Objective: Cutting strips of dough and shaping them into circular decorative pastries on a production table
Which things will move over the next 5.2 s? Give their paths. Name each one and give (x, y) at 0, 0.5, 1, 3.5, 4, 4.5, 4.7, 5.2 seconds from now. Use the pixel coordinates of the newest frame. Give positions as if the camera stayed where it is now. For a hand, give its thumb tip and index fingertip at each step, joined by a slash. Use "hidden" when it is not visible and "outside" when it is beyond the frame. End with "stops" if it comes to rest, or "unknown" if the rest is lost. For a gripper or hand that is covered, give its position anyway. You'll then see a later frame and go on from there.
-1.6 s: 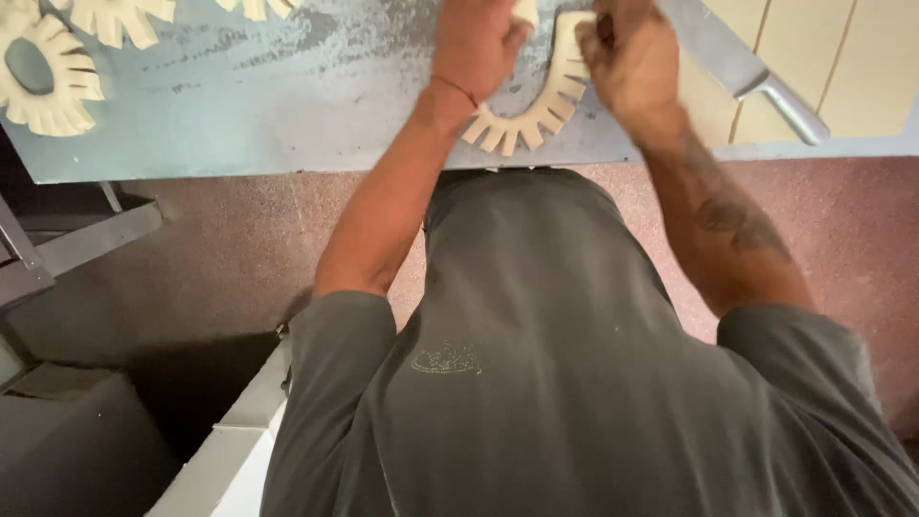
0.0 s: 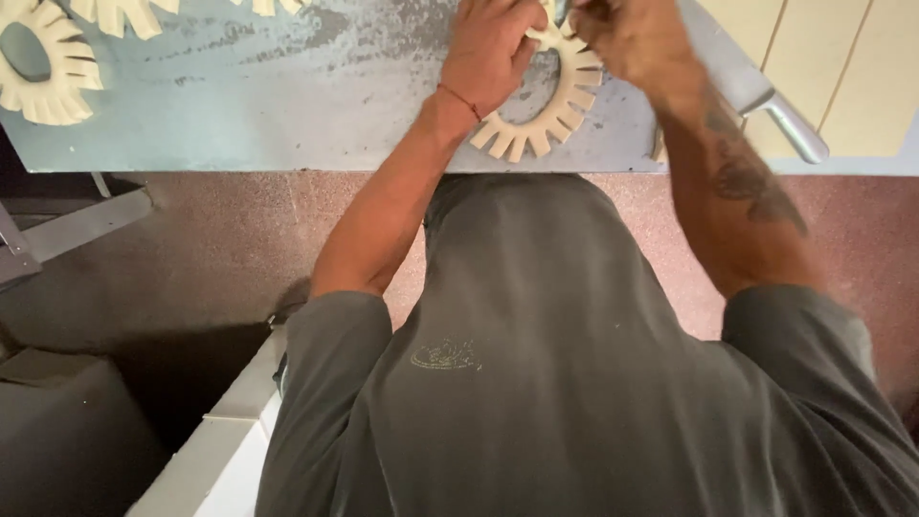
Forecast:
fringed dough ring: (537, 89) (540, 89) (539, 82) outside stops
large steel knife: (750, 86) (750, 86) (750, 86) outside stops
dough strip: (740, 36) (740, 36) (740, 36) hidden (679, 101) (612, 98) (619, 116) (608, 115)
left hand: (538, 33)/(541, 30) (557, 27)/outside (560, 9)/outside unknown
right hand: (576, 11)/(572, 12) (575, 23)/(573, 15) outside/(593, 15) outside (758, 87)/(754, 64) (665, 54)/(662, 41) (652, 94)/(650, 93) (624, 150)/(607, 97)

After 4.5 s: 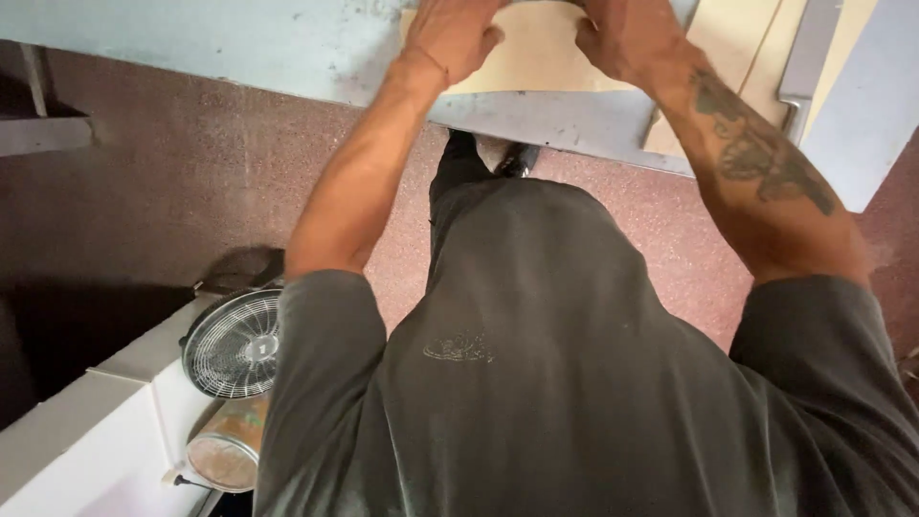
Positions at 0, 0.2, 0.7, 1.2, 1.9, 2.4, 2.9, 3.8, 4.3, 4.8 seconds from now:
large steel knife: (804, 75) (804, 75) (804, 75) (804, 75) (807, 79) (694, 142) (619, 133) (604, 145) (591, 140) (579, 125)
dough strip: (528, 50) (528, 63) (520, 63) (524, 61) (521, 73) (513, 82) (525, 77) (526, 80) (515, 74) (516, 76)
left hand: (500, 32)/outside (459, 66)/(504, 61) (499, 99)/(519, 41) (476, 99)/(482, 40) (624, 97)/(644, 74) (610, 129)/(649, 61) (608, 90)/(629, 76) (592, 101)/(629, 68) (575, 104)/(629, 57) unknown
right hand: (583, 22)/(584, 11) (563, 51)/(561, 49) (537, 110)/(522, 46) (558, 104)/(550, 34) (796, 116)/(830, 92) (688, 187)/(687, 190) (626, 203)/(638, 157) (611, 209)/(619, 155) (600, 208)/(603, 162) (581, 199)/(586, 151)

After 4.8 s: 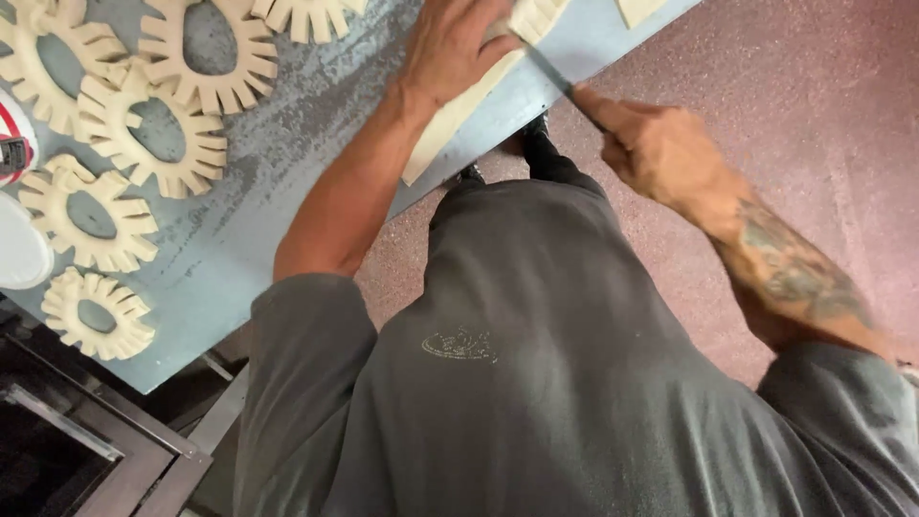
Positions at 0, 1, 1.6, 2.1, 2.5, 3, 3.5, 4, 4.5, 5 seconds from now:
large steel knife: (554, 75) (519, 106) (509, 126) (513, 149) (506, 163) (480, 162) (469, 175) (459, 181) (469, 208) (454, 210)
dough strip: (471, 86) (477, 86) (467, 101) (467, 102) (464, 110) (458, 111) (452, 121) (441, 123) (436, 138) (431, 135)
right hand: (612, 132)/(580, 92) (572, 162)/(541, 110) (566, 181)/(534, 131) (561, 197)/(530, 151) (551, 207)/(522, 165) (531, 209)/(503, 165) (515, 219)/(486, 169) (510, 230)/(475, 185) (517, 249)/(482, 199) (505, 250)/(471, 208)

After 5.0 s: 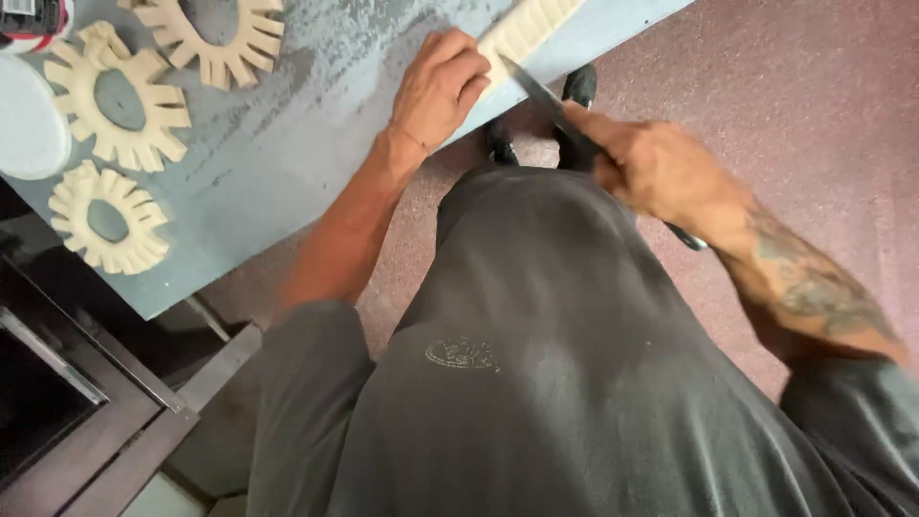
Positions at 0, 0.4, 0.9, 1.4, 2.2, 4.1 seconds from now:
large steel knife: (549, 103) (546, 105) (683, 48) outside stops
dough strip: (520, 32) (514, 39) (538, 23) outside outside outside
left hand: (492, 70)/(478, 72) (484, 82)/(480, 80) (450, 63)/(452, 51) (497, 15)/(467, 7) unknown
right hand: (601, 159)/(567, 105) (597, 161)/(560, 109) (734, 87)/(693, 56) outside outside outside

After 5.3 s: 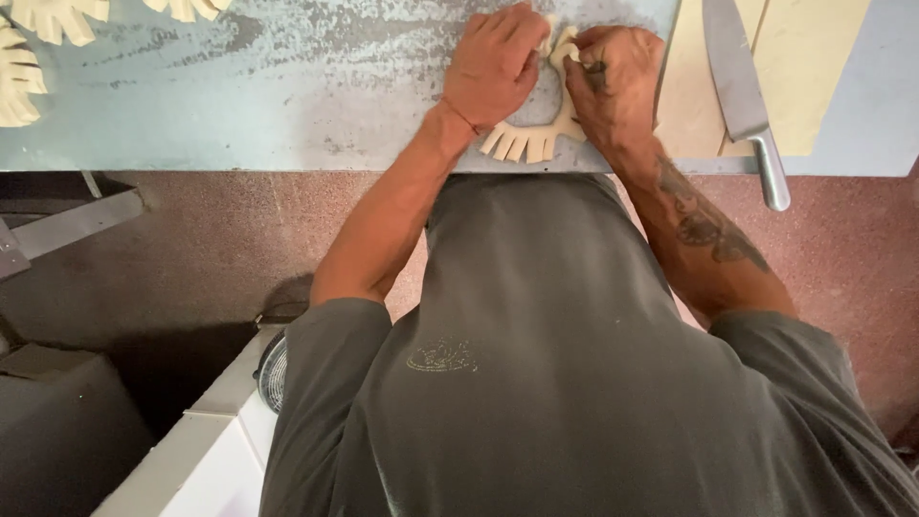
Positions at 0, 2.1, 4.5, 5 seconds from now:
large steel knife: (742, 98) (742, 98) (721, 86) outside
dough strip: (534, 103) (538, 95) (331, 32) (331, 32)
dough strip: (692, 83) (692, 83) (692, 83) (672, 60)
left hand: (530, 49)/(545, 30) (546, 30)/outside (481, 3)/outside unknown
right hand: (573, 56)/(590, 66) (572, 32)/(570, 29) (733, 88)/(754, 61) (893, 147)/outside

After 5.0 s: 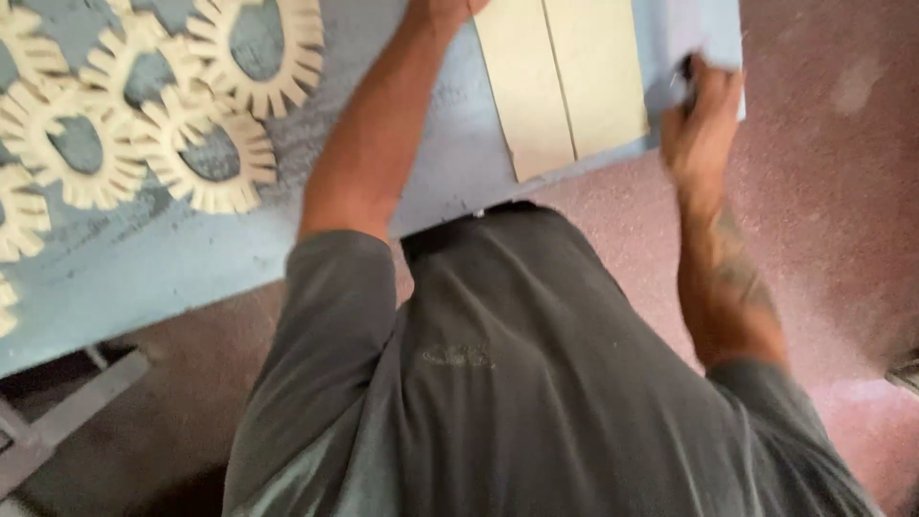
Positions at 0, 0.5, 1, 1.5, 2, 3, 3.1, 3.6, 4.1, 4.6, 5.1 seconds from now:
dough strip: (470, 123) (426, 121) (441, 129) (425, 146) (444, 131) (443, 123) (439, 136) (456, 159) (455, 146) (443, 147) (444, 149)
right hand: (693, 118)/(688, 59) (538, 101)/(513, 88) (501, 86)/(474, 63) (469, 117)/(453, 89) (462, 142)/(443, 109) (475, 124)/(462, 70) (489, 125)/(458, 90) (488, 130)/(454, 125) (466, 112)/(443, 93) (474, 190)/(446, 133) (474, 145)/(455, 100)

